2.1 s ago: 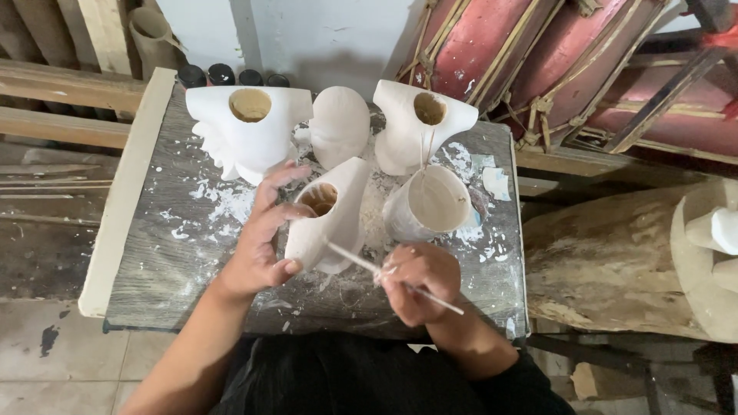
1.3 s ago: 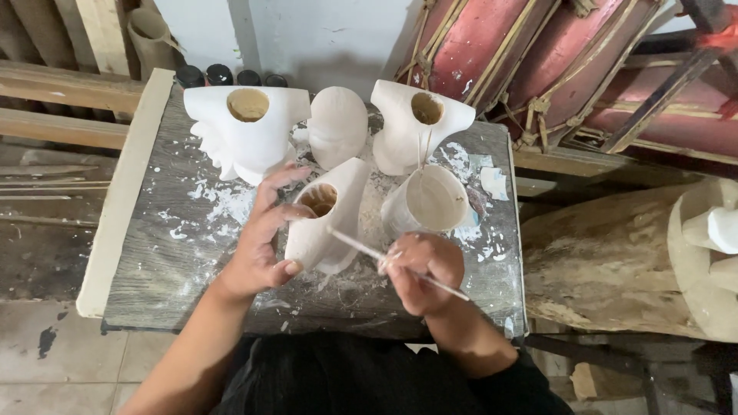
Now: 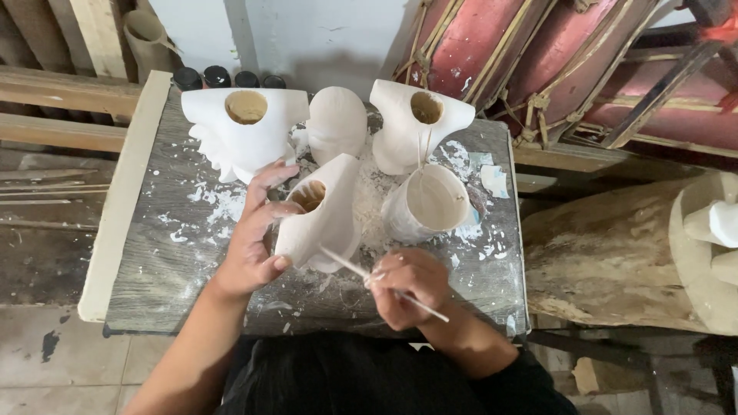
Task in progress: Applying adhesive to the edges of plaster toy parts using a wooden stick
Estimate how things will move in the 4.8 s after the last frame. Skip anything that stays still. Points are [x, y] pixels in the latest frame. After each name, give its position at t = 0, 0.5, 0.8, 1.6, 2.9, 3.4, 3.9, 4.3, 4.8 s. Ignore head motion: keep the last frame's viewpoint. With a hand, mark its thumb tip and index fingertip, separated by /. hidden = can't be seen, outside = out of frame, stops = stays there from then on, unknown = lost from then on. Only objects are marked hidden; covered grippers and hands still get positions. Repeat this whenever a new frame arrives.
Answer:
thin wooden stick brush: [384, 284] [382, 286] [390, 246] [410, 230] [386, 283] [396, 259] [411, 249] [407, 261] [411, 250]
right hand: [373, 282]/[375, 288] [370, 283]/[375, 289] [397, 252]/[407, 247] [413, 230]/[409, 229] [390, 291]/[385, 290] [402, 264]/[396, 265] [410, 253]/[403, 249] [404, 265]/[398, 262] [413, 256]/[404, 251]

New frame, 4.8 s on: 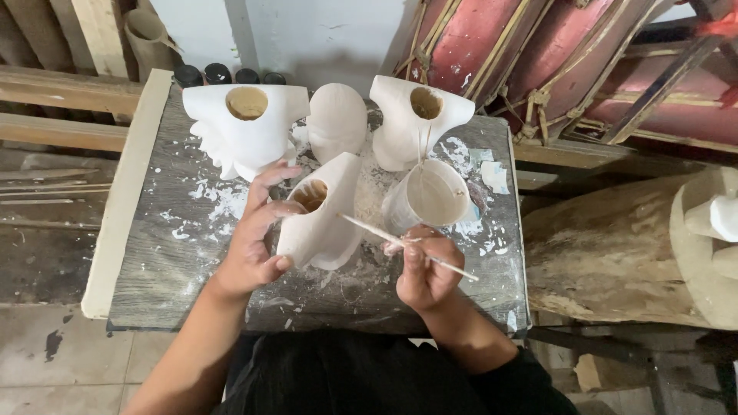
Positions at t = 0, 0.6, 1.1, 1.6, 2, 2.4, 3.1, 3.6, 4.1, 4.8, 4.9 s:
thin wooden stick brush: [409, 247] [474, 184] [427, 202] [442, 194] [452, 188] [438, 187] [447, 198] [447, 192] [444, 196] [488, 179] [453, 201]
left hand: [294, 261]/[305, 220] [299, 264]/[312, 223] [306, 265]/[314, 221] [305, 265]/[315, 220] [307, 266]/[316, 222] [308, 270]/[316, 227] [306, 268]/[315, 224] [307, 268]/[316, 225] [304, 270]/[312, 226] [290, 247]/[305, 211] [287, 244]/[302, 209]
right hand: [411, 253]/[403, 248] [463, 178]/[462, 189] [424, 212]/[430, 218] [438, 198]/[425, 202] [452, 193]/[436, 189] [441, 197]/[428, 196] [441, 203]/[433, 199] [443, 198]/[435, 189] [443, 194]/[432, 191] [531, 171]/[518, 179] [469, 201]/[479, 203]

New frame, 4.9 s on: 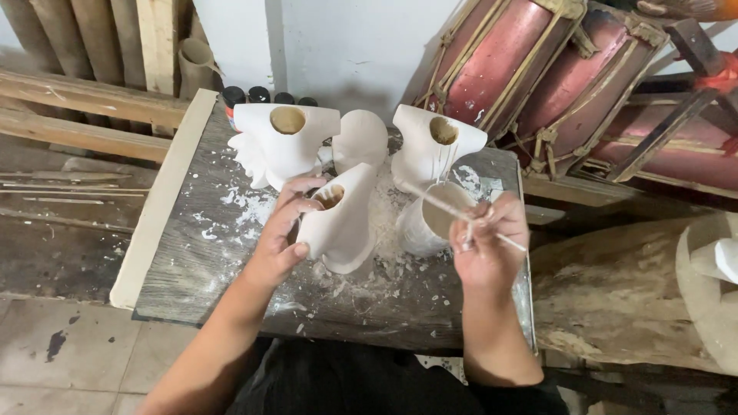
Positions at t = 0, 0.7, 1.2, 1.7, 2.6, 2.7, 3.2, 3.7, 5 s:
thin wooden stick brush: [465, 217] [410, 254] [406, 261] [417, 250] [398, 284] [413, 265] [412, 265] [410, 271] [403, 244]
right hand: [480, 217]/[489, 220] [418, 259]/[415, 254] [415, 267]/[402, 267] [424, 251]/[408, 251] [407, 294]/[393, 292] [420, 274]/[405, 271] [417, 267]/[402, 268] [417, 281]/[404, 278] [423, 238]/[416, 237]

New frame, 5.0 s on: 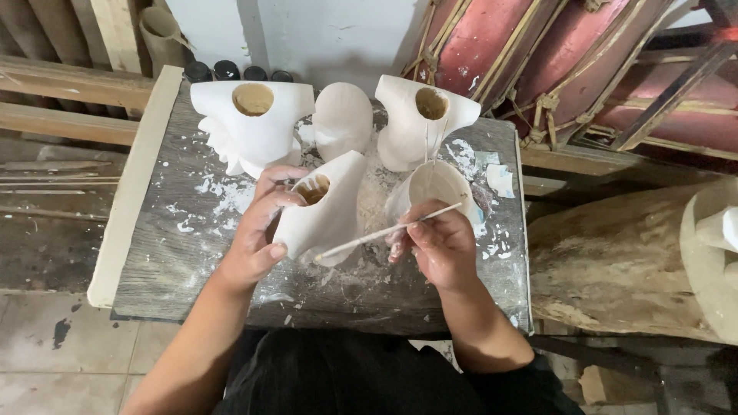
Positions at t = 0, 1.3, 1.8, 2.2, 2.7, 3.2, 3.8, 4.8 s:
thin wooden stick brush: [390, 231] [366, 224] [362, 244] [392, 268] [391, 250] [383, 261] [370, 275] [372, 274]
left hand: [287, 250]/[309, 212] [277, 250]/[308, 216] [271, 246]/[305, 213] [272, 238]/[297, 206] [271, 233]/[297, 205] [274, 236]/[298, 208] stops
right hand: [411, 224]/[404, 222] [389, 213]/[385, 219] [382, 225]/[379, 232] [391, 275]/[405, 273] [387, 253]/[387, 253] [381, 267]/[381, 269] [370, 278]/[369, 281] [369, 280]/[372, 281]

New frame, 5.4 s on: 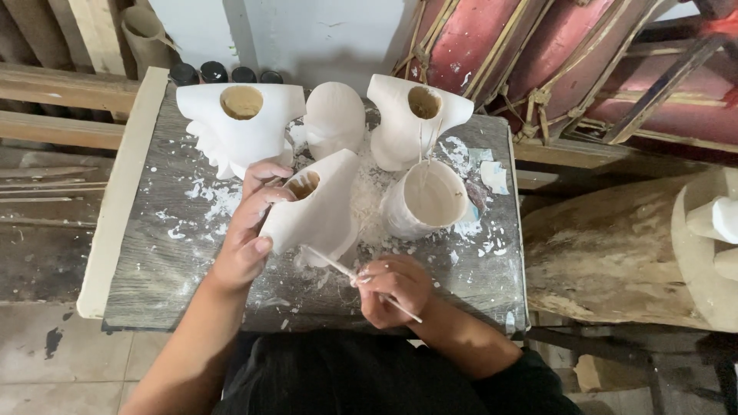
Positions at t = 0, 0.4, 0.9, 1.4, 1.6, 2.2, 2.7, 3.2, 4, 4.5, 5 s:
thin wooden stick brush: [362, 282] [358, 287] [357, 287] [365, 285] [386, 273] [361, 289] [366, 282] [378, 270] [387, 261] [395, 253] [386, 242]
right hand: [362, 286]/[363, 289] [358, 291]/[358, 292] [355, 290]/[355, 291] [364, 289]/[365, 290] [385, 278]/[386, 279] [361, 291]/[361, 292] [370, 286]/[369, 287] [382, 273]/[383, 276] [390, 263]/[388, 267] [391, 253]/[391, 258] [388, 251]/[390, 247]

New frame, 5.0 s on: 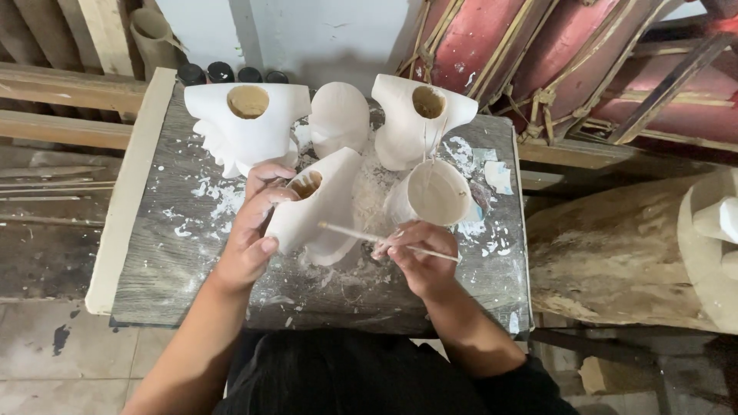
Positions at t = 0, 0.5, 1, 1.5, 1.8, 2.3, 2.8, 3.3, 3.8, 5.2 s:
white hollow puppet torso: [317, 205] [320, 207] [322, 207] [325, 207] [323, 207] [324, 207] [324, 207] [338, 209] [349, 214] [359, 221]
thin wooden stick brush: [390, 242] [377, 263] [380, 267] [395, 263] [387, 270] [369, 286] [450, 221] [505, 195] [486, 193] [453, 197]
left hand: [274, 242]/[297, 211] [283, 245]/[304, 211] [285, 247]/[306, 211] [286, 247]/[307, 211] [282, 249]/[304, 211] [286, 248]/[307, 211] [286, 247]/[306, 211] [307, 248]/[327, 212] [318, 263]/[336, 222] [348, 277]/[362, 230]
right hand: [392, 251]/[394, 247] [372, 262]/[372, 259] [372, 265]/[370, 264] [389, 262]/[390, 263] [386, 271]/[386, 269] [366, 290]/[365, 285] [460, 218]/[454, 223] [516, 191]/[505, 196] [471, 195]/[503, 182] [454, 199]/[455, 192]

